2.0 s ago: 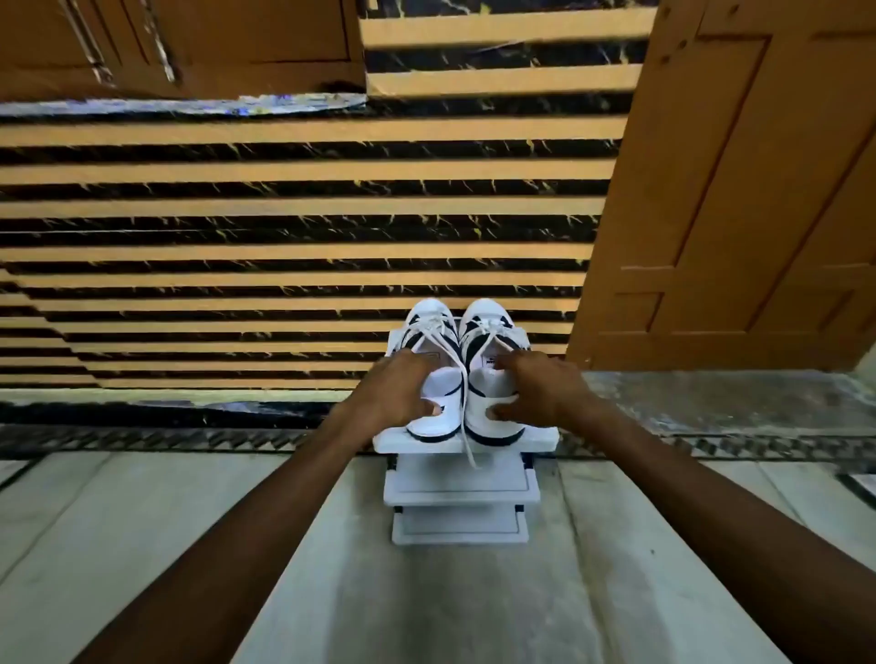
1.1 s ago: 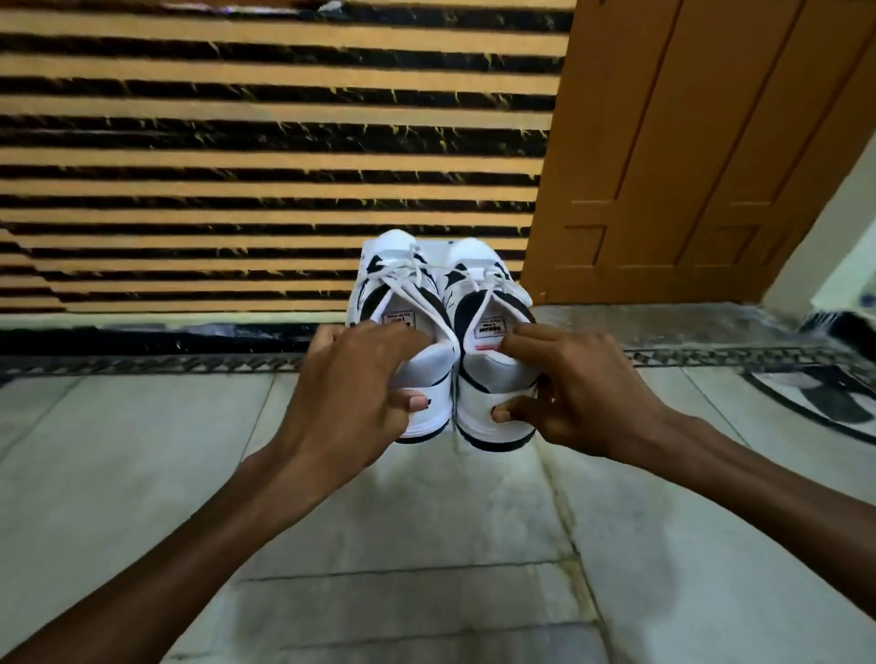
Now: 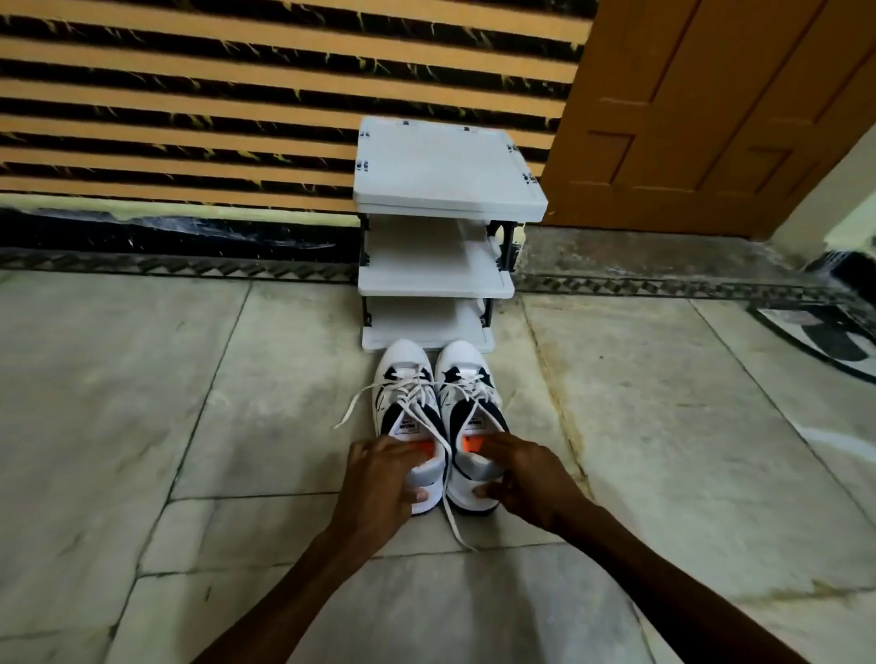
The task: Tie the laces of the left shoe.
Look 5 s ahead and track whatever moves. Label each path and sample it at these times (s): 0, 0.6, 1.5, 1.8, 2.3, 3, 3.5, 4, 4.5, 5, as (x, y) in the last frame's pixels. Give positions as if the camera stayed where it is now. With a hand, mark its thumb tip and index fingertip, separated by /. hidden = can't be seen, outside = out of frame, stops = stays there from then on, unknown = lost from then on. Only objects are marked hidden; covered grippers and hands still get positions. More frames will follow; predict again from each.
white and black sneaker: (471, 422) (484, 413) (474, 423) (487, 421) stops
left hand: (424, 506)/(435, 462) (403, 414)/(409, 405) (414, 428)/(395, 402) (399, 432)/(397, 400) (405, 426)/(404, 402) (406, 406)/(404, 410) (405, 383)/(407, 385) (390, 380)/(398, 387) (416, 387)/(417, 392) (421, 378)/(420, 365)
right hand: (475, 496)/(464, 444) (448, 417)/(442, 415) (460, 444)/(460, 412) (469, 438)/(473, 405) (416, 404)/(431, 422) (443, 336)/(429, 349) (429, 398)/(432, 421) (414, 370)/(422, 397) (430, 365)/(439, 392) (421, 367)/(427, 380)

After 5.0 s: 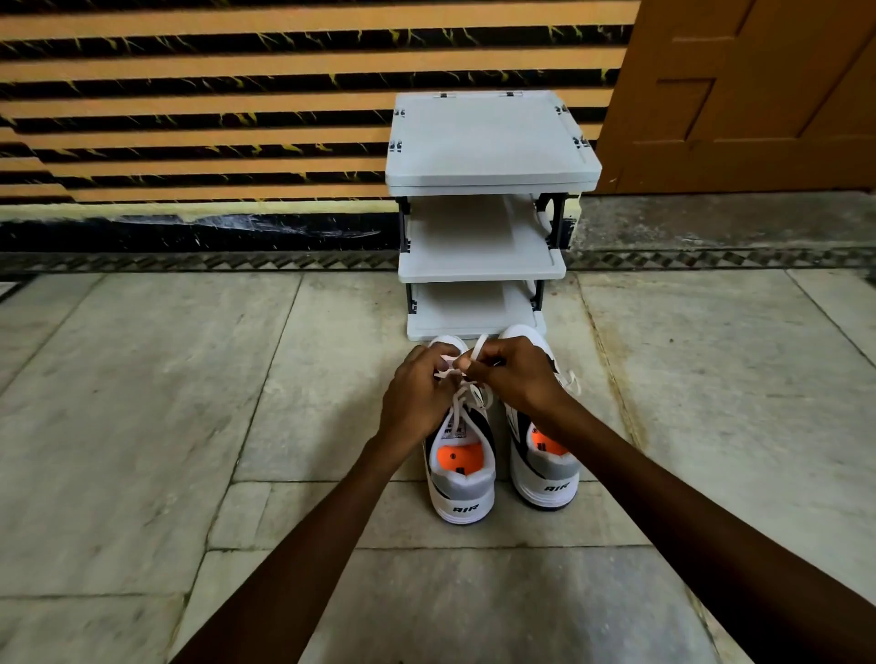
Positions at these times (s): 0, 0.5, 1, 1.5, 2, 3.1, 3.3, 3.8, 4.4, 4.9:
white and black sneaker: (457, 427) (457, 427) (456, 427) (457, 427) (455, 427) (448, 442) stops
left hand: (461, 369)/(460, 355) (456, 383)/(446, 383) (454, 386)/(441, 373) (460, 380)/(458, 379) (416, 376)/(401, 385) (441, 420)/(441, 419) (431, 417)/(433, 417) (412, 428)/(421, 430) (408, 420)/(414, 416) (409, 428)/(417, 427)
right hand: (460, 358)/(468, 372) (467, 372)/(463, 362) (470, 373)/(465, 361) (469, 374)/(465, 361) (485, 349)/(485, 369) (453, 427)/(465, 431) (462, 427)/(464, 429) (474, 429)/(467, 427) (469, 433)/(485, 436) (472, 432)/(469, 434)

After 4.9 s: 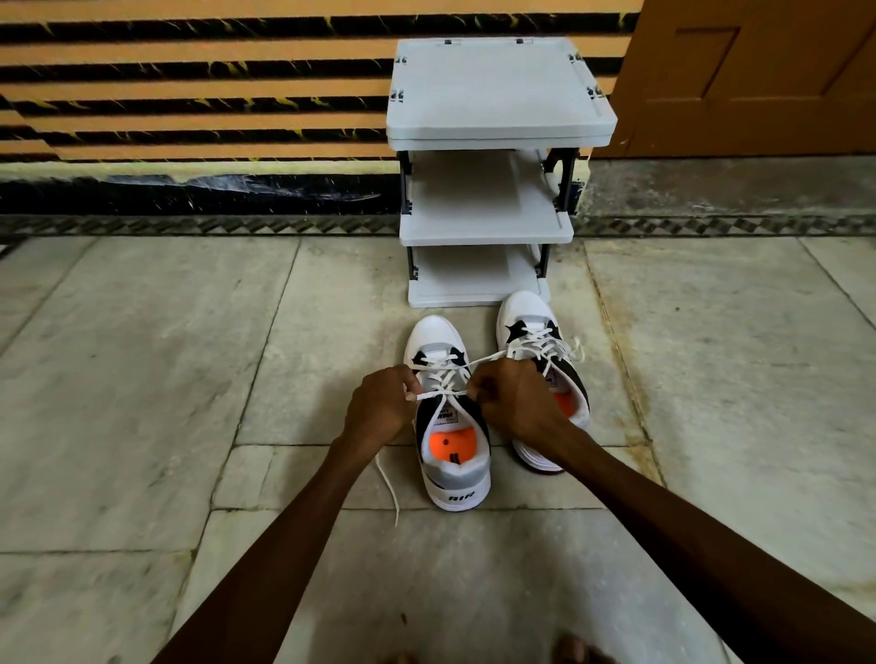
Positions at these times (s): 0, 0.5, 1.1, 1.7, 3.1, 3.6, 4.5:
left hand: (410, 393)/(418, 392) (443, 407)/(436, 390) (443, 421)/(434, 394) (443, 422)/(433, 393) (444, 423)/(429, 396) (443, 423)/(430, 395) (449, 419)/(428, 400)
right hand: (473, 397)/(471, 399) (456, 413)/(444, 393) (456, 411)/(452, 390) (464, 413)/(453, 395) (436, 382)/(458, 381) (422, 377)/(455, 403) (461, 401)/(463, 407)

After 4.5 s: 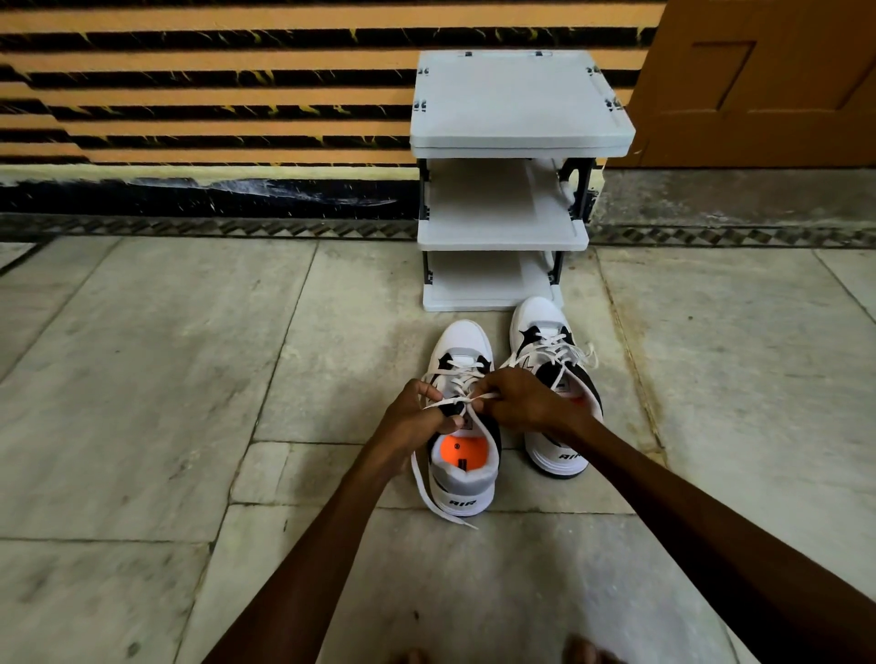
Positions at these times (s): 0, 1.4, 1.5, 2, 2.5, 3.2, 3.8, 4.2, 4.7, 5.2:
left hand: (464, 420)/(443, 401) (438, 387)/(432, 392) (448, 385)/(437, 398) (431, 390)/(433, 410) (448, 359)/(453, 351) (459, 376)/(457, 341) (462, 382)/(470, 347) (459, 390)/(467, 355) (445, 368)/(454, 353) (454, 369)/(458, 371)
right hand: (477, 403)/(477, 409) (497, 401)/(501, 401) (502, 403)/(504, 407) (504, 400)/(510, 407) (479, 344)/(467, 351) (471, 364)/(461, 359) (456, 369)/(469, 352) (457, 384)/(475, 334) (478, 388)/(462, 357) (477, 393)/(467, 385)

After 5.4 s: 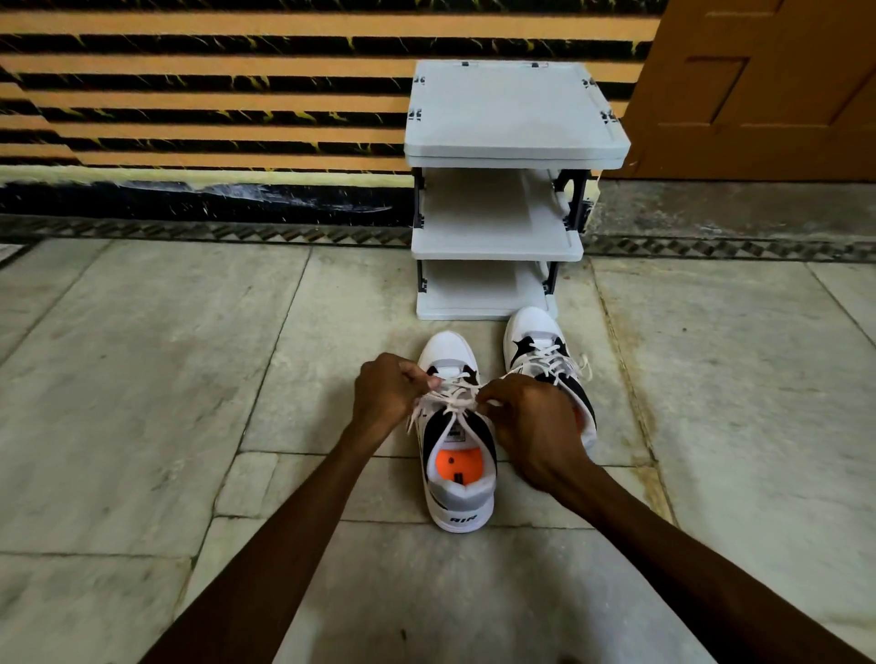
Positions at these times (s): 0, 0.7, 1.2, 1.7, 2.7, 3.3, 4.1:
white and black sneaker: (456, 429) (456, 430) (456, 429) (455, 430) (455, 433) (454, 433) (436, 387)
left hand: (439, 378)/(431, 386) (426, 375)/(422, 381) (426, 384)/(427, 390) (421, 371)/(419, 383) (409, 375)/(391, 382) (417, 400)/(410, 407) (430, 386)/(412, 372)
right hand: (483, 407)/(480, 407) (480, 371)/(469, 379) (486, 373)/(478, 400) (485, 378)/(476, 407) (487, 395)/(481, 430) (482, 413)/(477, 422) (445, 390)/(450, 359)

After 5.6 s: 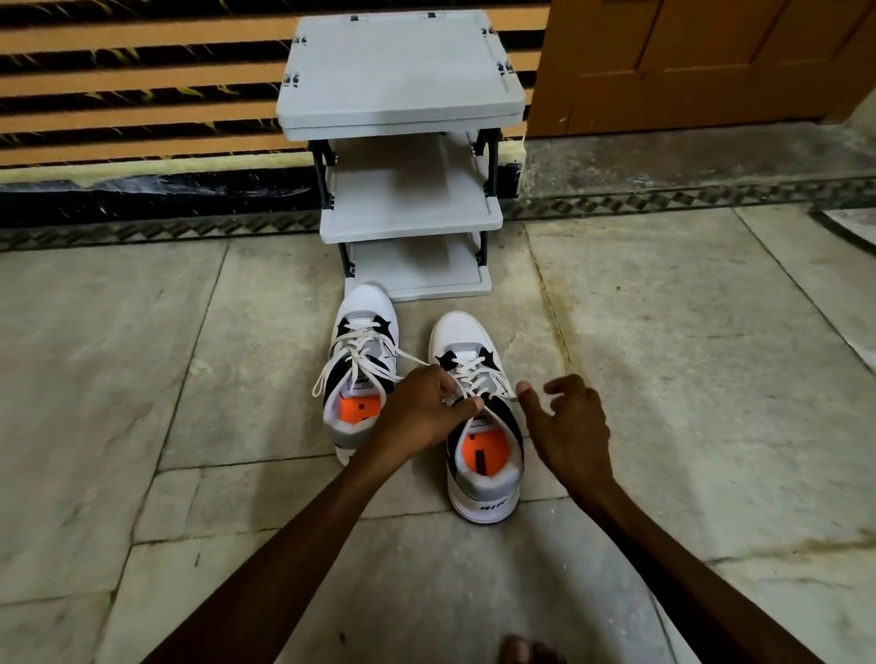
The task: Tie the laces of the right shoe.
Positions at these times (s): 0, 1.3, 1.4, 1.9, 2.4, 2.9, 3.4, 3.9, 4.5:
left hand: (482, 400)/(456, 394) (471, 386)/(468, 391) (466, 382)/(461, 384) (457, 325)/(455, 334) (444, 364)/(464, 354) (451, 341)/(453, 358) (490, 390)/(468, 378) (480, 389)/(462, 385) (470, 358)/(460, 371)
right hand: (517, 384)/(540, 394) (493, 371)/(492, 390) (490, 373)/(489, 390) (455, 376)/(467, 396) (474, 362)/(470, 390) (470, 348)/(473, 365) (479, 369)/(483, 369) (480, 366)/(486, 370) (477, 368)/(485, 376)

